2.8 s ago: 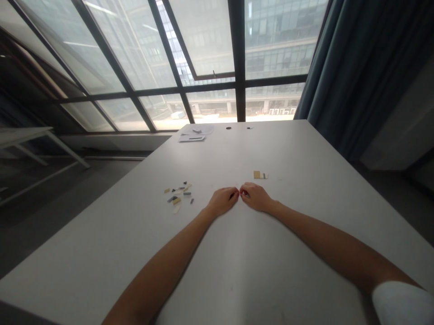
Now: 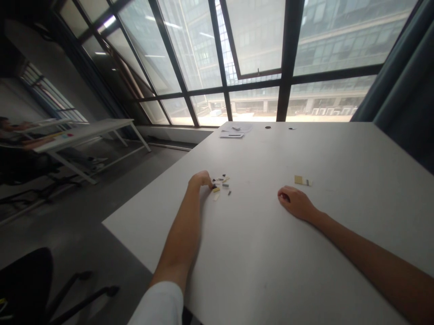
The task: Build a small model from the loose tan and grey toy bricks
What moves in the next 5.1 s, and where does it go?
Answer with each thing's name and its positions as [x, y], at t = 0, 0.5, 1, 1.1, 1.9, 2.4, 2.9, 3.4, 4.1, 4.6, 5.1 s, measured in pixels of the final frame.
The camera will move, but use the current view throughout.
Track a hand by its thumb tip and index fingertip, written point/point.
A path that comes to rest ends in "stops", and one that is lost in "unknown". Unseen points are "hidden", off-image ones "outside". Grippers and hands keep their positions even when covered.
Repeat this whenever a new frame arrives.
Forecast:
small grey toy brick: [214, 186] [238, 173] [278, 190] stops
left hand: [216, 188]/[211, 185] [239, 175]/[235, 175] [279, 193]/[273, 194] [279, 192]/[272, 193] [277, 193]/[276, 183] stops
right hand: [282, 197]/[281, 199] [281, 197]/[279, 199] [280, 195]/[276, 185] [278, 196]/[275, 187] [280, 194]/[279, 187] stops

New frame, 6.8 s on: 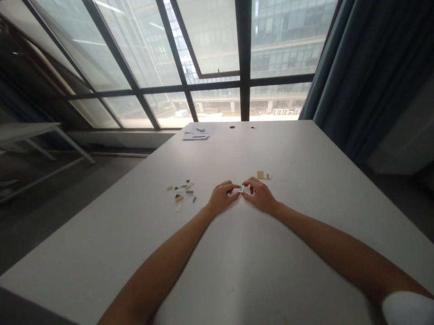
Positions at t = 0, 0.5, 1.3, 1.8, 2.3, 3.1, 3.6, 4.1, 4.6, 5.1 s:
small grey toy brick: [242, 190] [242, 189] [242, 189] [256, 167] [278, 158] [274, 177] stops
right hand: [244, 193]/[243, 188] [244, 193]/[243, 188] [244, 193]/[243, 188] [258, 172]/[258, 167] [279, 163]/[279, 158] [276, 179]/[274, 176] stops

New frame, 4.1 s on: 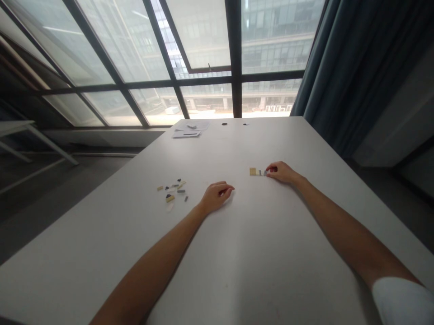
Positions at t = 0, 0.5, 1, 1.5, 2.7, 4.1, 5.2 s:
left hand: [231, 190]/[234, 191] [230, 190]/[234, 191] [230, 190]/[234, 191] [230, 190]/[234, 191] [232, 192]/[229, 198] [233, 192]/[230, 198] [223, 187]/[223, 190]
right hand: [268, 175]/[266, 172] [267, 175]/[266, 172] [267, 175]/[265, 172] [268, 161]/[266, 159] [240, 192]/[237, 192] stops

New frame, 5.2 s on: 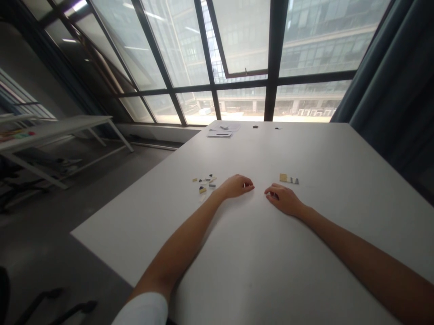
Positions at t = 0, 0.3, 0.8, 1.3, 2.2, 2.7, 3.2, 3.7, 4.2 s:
small tan toy brick: [195, 180] [195, 180] [195, 181] [194, 181] [242, 174] [267, 189] stops
left hand: [253, 187]/[252, 190] [215, 166]/[214, 166] [196, 182]/[194, 178] [196, 183]/[194, 179] [242, 174]/[238, 174] [268, 189]/[263, 192] [263, 193]/[265, 183] [262, 194]/[263, 189] [262, 194]/[264, 188]

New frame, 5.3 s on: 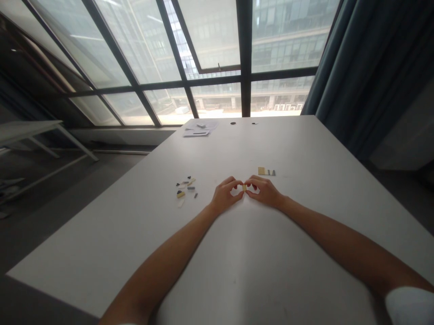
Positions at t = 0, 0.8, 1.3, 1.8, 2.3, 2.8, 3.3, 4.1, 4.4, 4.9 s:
small tan toy brick: [244, 188] [245, 188] [245, 188] [245, 187] [245, 186] [271, 155] [281, 168] [278, 172] stops
left hand: [242, 192]/[243, 185] [242, 192]/[244, 186] [243, 191]/[244, 185] [243, 191]/[244, 186] [243, 191]/[244, 185] [239, 186]/[243, 182] stops
right hand: [248, 190]/[245, 187] [248, 191]/[246, 188] [248, 191]/[246, 188] [248, 190]/[246, 187] [248, 190]/[246, 187] [272, 157]/[272, 154] [280, 171]/[280, 169] [278, 175]/[277, 172] stops

